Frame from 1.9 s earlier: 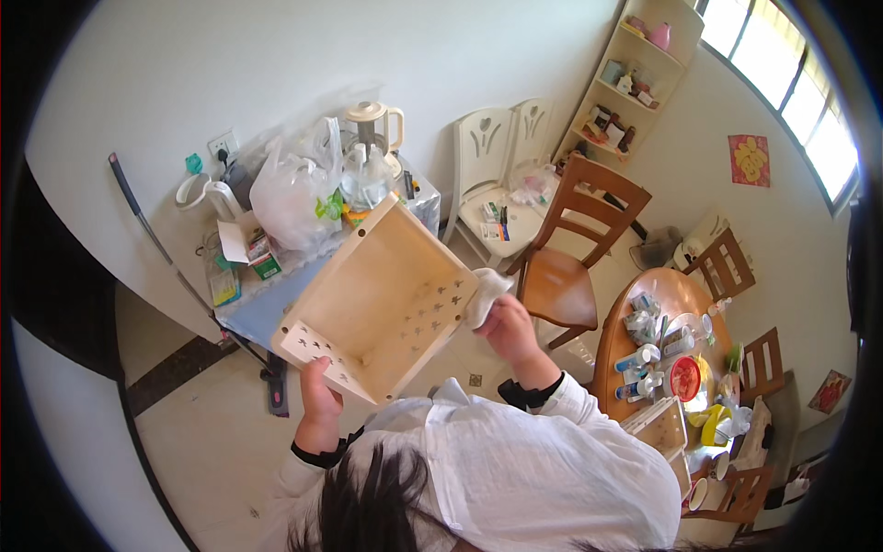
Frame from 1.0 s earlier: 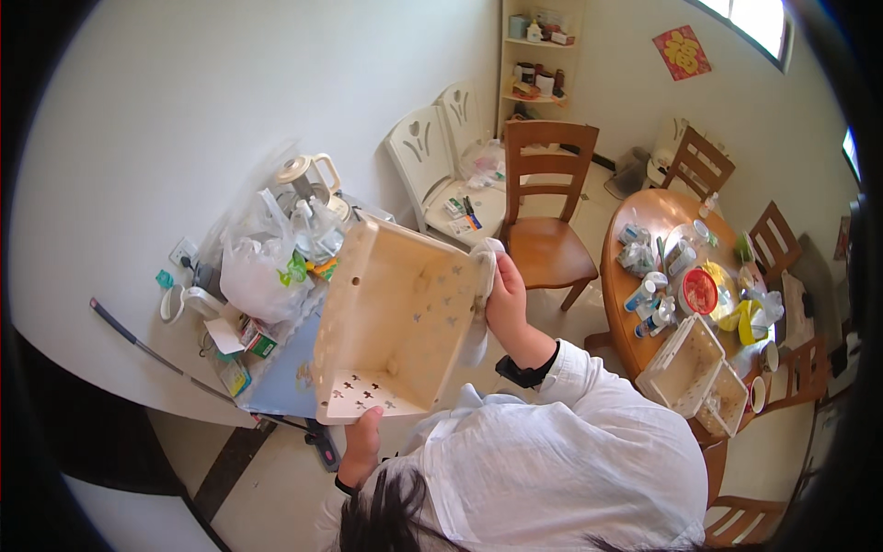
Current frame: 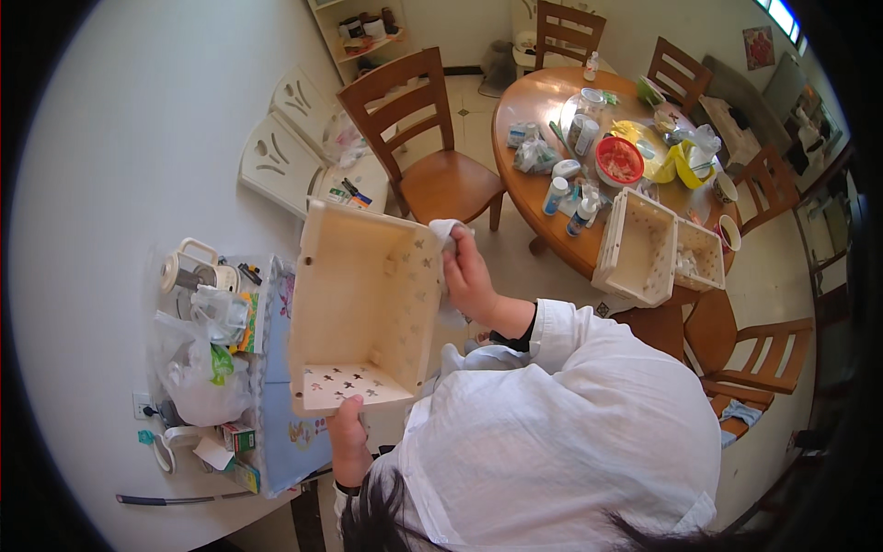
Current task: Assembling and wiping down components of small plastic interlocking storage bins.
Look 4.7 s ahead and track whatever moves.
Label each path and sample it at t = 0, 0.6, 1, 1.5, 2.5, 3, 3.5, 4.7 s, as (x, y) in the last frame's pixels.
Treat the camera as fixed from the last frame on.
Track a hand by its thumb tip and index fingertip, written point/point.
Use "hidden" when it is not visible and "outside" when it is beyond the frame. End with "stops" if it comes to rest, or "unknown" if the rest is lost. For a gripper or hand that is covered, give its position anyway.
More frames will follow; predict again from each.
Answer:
beige perforated open-front bin: (364, 306) (362, 291) (330, 300) (353, 285) (413, 242) (397, 245) (393, 258) (388, 211)
grey-white wiping cloth: (446, 235) (453, 238) (458, 209) (442, 195) (498, 248) (479, 240) (484, 254) (437, 194)
left hand: (353, 395)/(334, 369) (343, 381)/(325, 354) (320, 379)/(310, 345) (363, 363)/(342, 344) (390, 301)/(377, 283) (384, 309)/(369, 305) (383, 327)/(357, 324) (429, 272)/(343, 253)
right hand: (447, 248)/(444, 228) (447, 202)/(422, 207) (451, 191)/(413, 199) (433, 226)/(429, 204) (475, 201)/(464, 205) (455, 199)/(442, 215) (460, 216)/(445, 234) (358, 243)/(354, 229)

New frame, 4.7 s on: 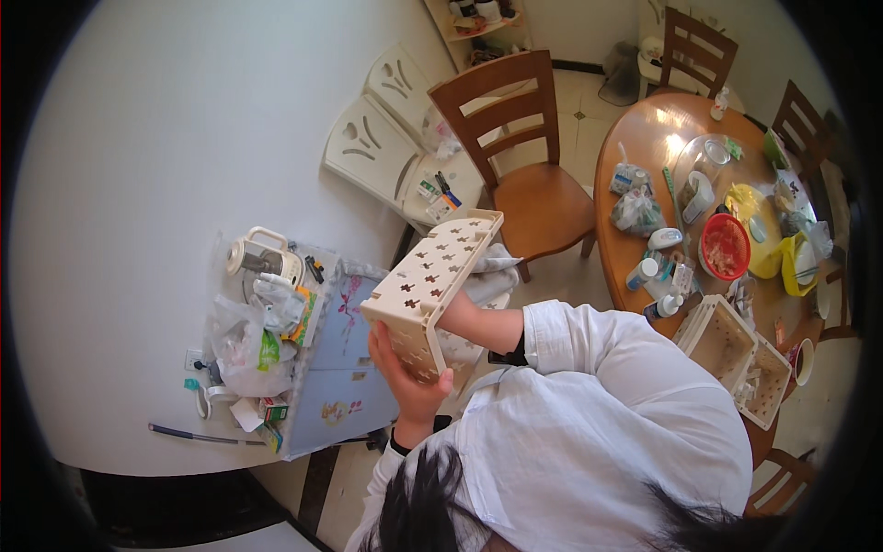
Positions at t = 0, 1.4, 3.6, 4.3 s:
beige perforated open-front bin: (430, 287) (422, 297) (441, 334) (437, 312)
grey-white wiping cloth: (493, 273) (468, 277) (546, 213) (546, 213)
left hand: (453, 366)/(375, 323) (415, 350)/(354, 317) (366, 346)/(377, 328) (412, 300)/(412, 286)
right hand: (400, 302)/(400, 285) (466, 249)/(459, 246) (517, 311)/(510, 298) (742, 398)/(733, 402)

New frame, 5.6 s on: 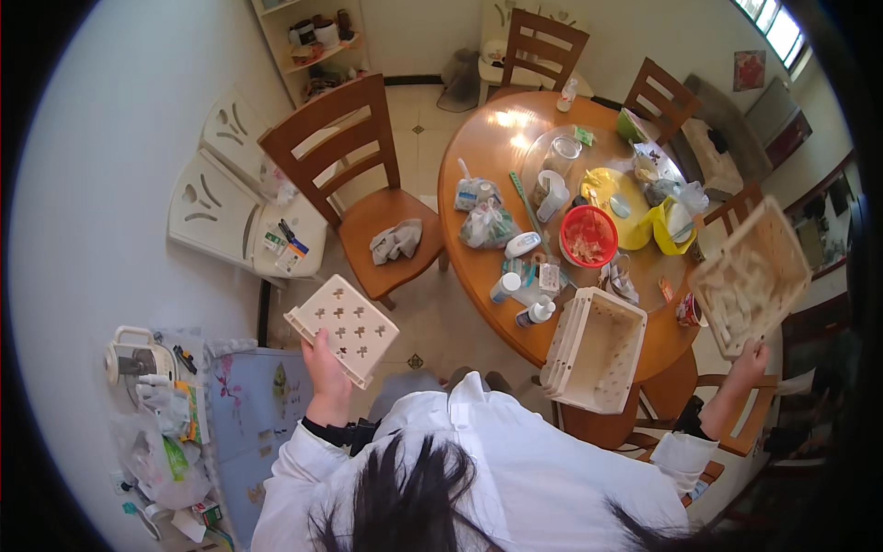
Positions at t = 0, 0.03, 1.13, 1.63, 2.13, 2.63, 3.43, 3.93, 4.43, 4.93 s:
beige perforated open-front bin: (344, 328) (338, 326) (228, 339) (239, 339) (245, 313) (247, 307) (242, 311) (213, 303) (202, 356) (197, 358)
beige bin of white connector pieces: (749, 276) (748, 263) (301, 258) (317, 251) (308, 244) (295, 236) stops
white plastic connector post: hidden hidden hidden hidden hidden hidden (314, 231) (249, 225) (227, 279) (222, 281)
left hand: (324, 327)/(319, 314) (320, 324)/(315, 312) (215, 357)/(226, 355) (224, 354)/(232, 356) (227, 329)/(235, 332) (229, 322)/(237, 326) (219, 337)/(229, 345) (205, 341)/(212, 346) (208, 396)/(212, 395) (204, 392)/(206, 391)
right hand: (746, 335)/(746, 345) (748, 328)/(749, 337) (337, 270)/(338, 268) (356, 276)/(357, 274) (344, 268)/(346, 266) (335, 247)/(339, 240) (315, 242)/(315, 241) (259, 214)/(258, 214) (211, 250)/(205, 264) (200, 258)/(202, 267)

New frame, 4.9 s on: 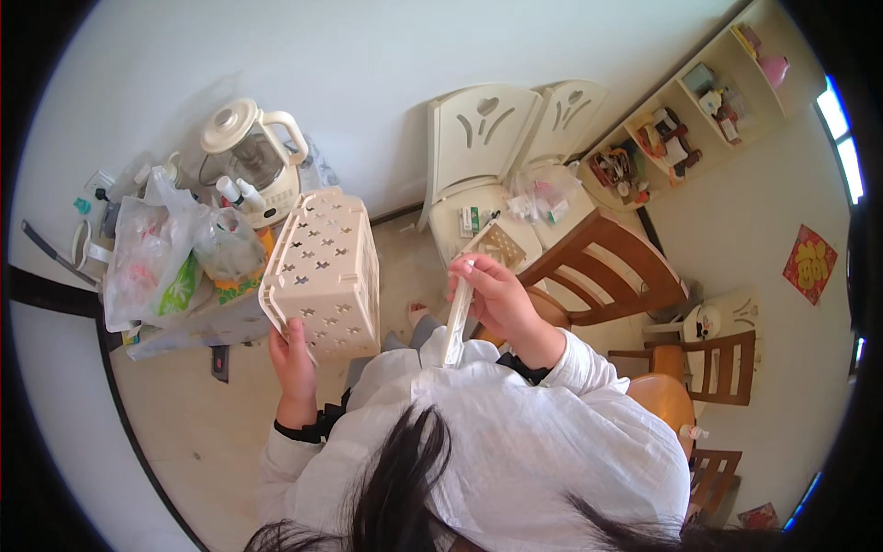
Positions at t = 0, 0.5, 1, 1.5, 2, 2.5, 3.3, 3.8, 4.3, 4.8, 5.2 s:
beige perforated open-front bin: (322, 273) (321, 273) (316, 280) (315, 280) (325, 286) (330, 290) (326, 286) (316, 288) (358, 293) (339, 289) (355, 292)
white plastic connector post: (458, 313) (447, 312) (456, 303) (429, 330) (416, 384) (415, 380) (385, 356) (417, 315) (425, 311) (396, 351) (379, 342)
left hand: (291, 318)/(290, 302) (286, 316)/(286, 298) (281, 326)/(281, 308) (299, 355)/(274, 321) (306, 387)/(278, 338) (315, 388)/(295, 346) (277, 354)/(281, 315) (272, 342)/(279, 315) (339, 379)/(323, 362) (335, 378)/(320, 365) (339, 372)/(321, 347)
right hand: (469, 259)/(456, 262) (444, 308)/(428, 283) (456, 292)/(431, 275) (438, 337)/(417, 299) (431, 384)/(402, 366) (428, 383)/(402, 365) (427, 372)/(396, 343) (428, 337)/(413, 314) (417, 343)/(415, 334) (414, 357)/(408, 340) (396, 353)/(393, 334)

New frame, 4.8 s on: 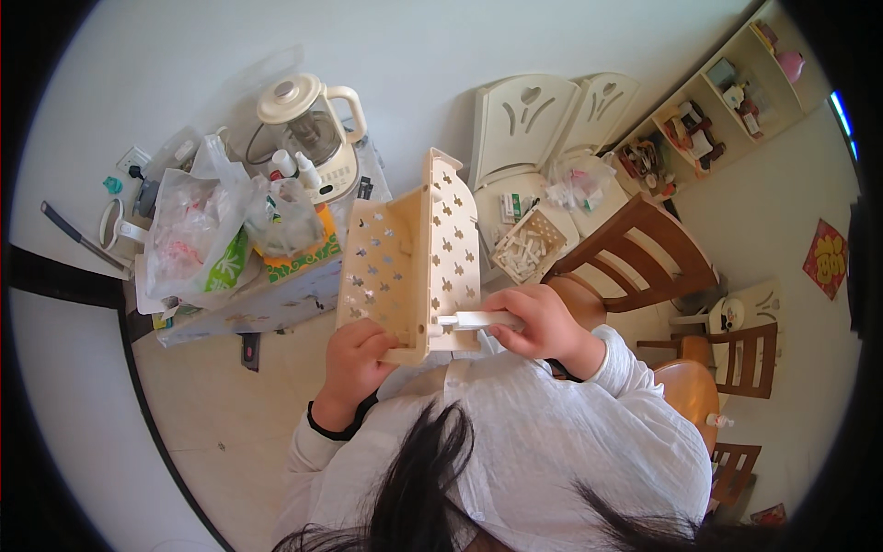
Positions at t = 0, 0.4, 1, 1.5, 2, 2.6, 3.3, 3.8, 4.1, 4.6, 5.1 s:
beige perforated open-front bin: (411, 262) (425, 266) (415, 248) (486, 238) (503, 363) (495, 422) (448, 457) (465, 468) (465, 467) (447, 461) (475, 467)
white plastic connector post: (476, 320) (460, 311) (499, 266) (544, 280) (574, 448) outside outside outside outside outside outside
stack of nested beige bins: hidden hidden hidden outside outside (535, 547) (533, 543) outside outside outside outside
left hand: (404, 354)/(391, 339) (411, 346)/(390, 322) (380, 297)/(373, 263) (463, 293)/(464, 270) (492, 394)/(504, 383) (485, 465)/(498, 458) (442, 507)/(449, 500) (457, 515)/(464, 511) (453, 514)/(460, 509) (437, 508)/(443, 502) (445, 519)/(450, 520)
right hand: (494, 325)/(488, 309) (477, 321)/(475, 303) (518, 280)/(513, 264) (541, 299)/(554, 293) (564, 448)/(559, 445) outside outside outside outside/(497, 549) outside outside

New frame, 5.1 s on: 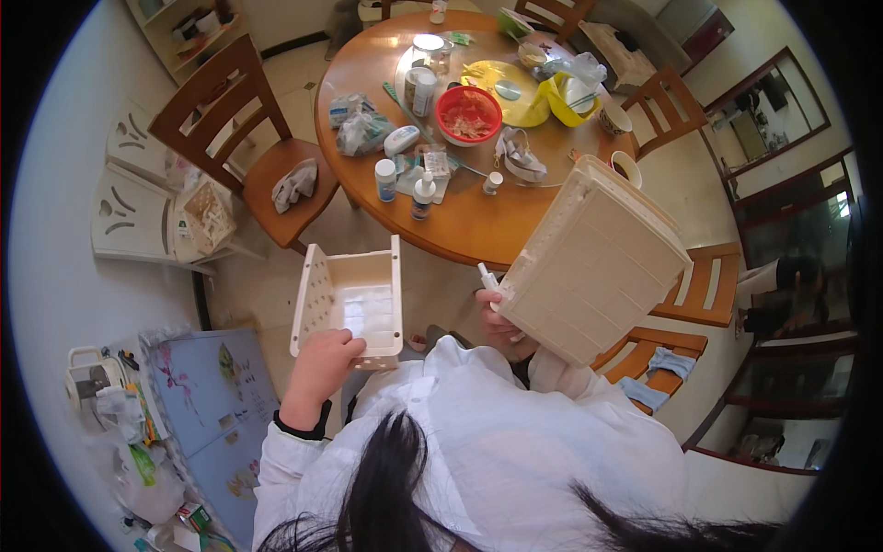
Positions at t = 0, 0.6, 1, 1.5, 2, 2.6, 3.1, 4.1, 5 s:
beige perforated open-front bin: (350, 301) (491, 271) (516, 256) (518, 234) (537, 245) stops
white plastic connector post: (490, 282) (559, 323) hidden hidden hidden (426, 283) (307, 303) (373, 267) (346, 274)
stack of nested beige bins: (593, 262) (640, 329) (643, 345) (621, 311) (449, 242) (344, 277) (229, 313) (282, 218) (254, 276)
single beige perforated bin: hidden hidden hidden hidden hidden hidden hidden (167, 315) (179, 336)
left hand: (359, 357)/(354, 351) (458, 327)/(462, 325) (476, 293)/(481, 293) (483, 269)/(492, 247) (424, 284)/(430, 256) (291, 274)/(316, 254) (196, 335)/(211, 295) (136, 347)/(156, 304) (145, 362)/(171, 322)
right hand: (523, 288)/(502, 297) (570, 329)/(558, 335) (579, 347)/(566, 350) (577, 352)/(560, 353) (510, 291)/(493, 290) (401, 312)/(401, 277) (275, 332)/(275, 293) (300, 275)/(329, 216) (302, 314)/(309, 245)

